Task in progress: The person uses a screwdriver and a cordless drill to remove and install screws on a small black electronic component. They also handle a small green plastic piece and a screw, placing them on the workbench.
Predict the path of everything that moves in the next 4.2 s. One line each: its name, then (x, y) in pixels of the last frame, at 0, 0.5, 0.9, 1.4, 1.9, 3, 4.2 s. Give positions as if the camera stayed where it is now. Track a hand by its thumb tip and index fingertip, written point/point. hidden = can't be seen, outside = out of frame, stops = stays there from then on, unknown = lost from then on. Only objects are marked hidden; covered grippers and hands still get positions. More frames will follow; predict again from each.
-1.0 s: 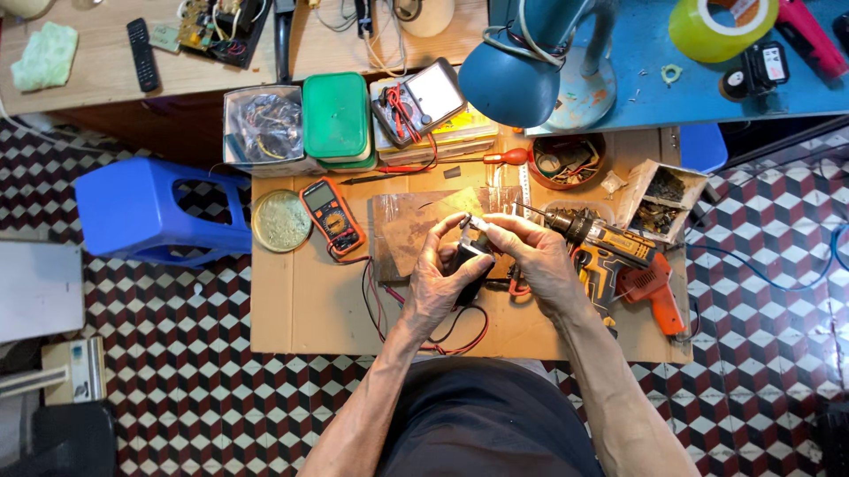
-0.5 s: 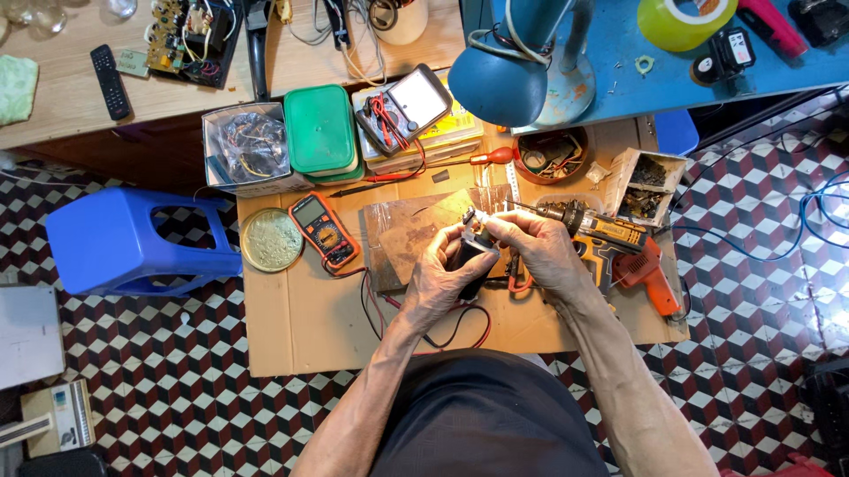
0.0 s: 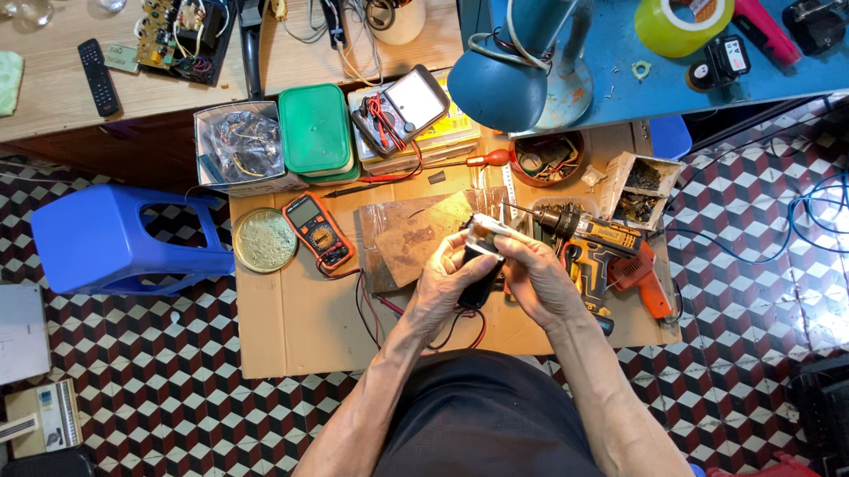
left hand: (484, 257)/(479, 230) (505, 279)/(487, 228) (497, 277)/(474, 228) (499, 277)/(475, 227) (490, 268)/(474, 229) stops
right hand: (501, 242)/(483, 224) (502, 246)/(498, 234) (501, 252)/(487, 238) stops

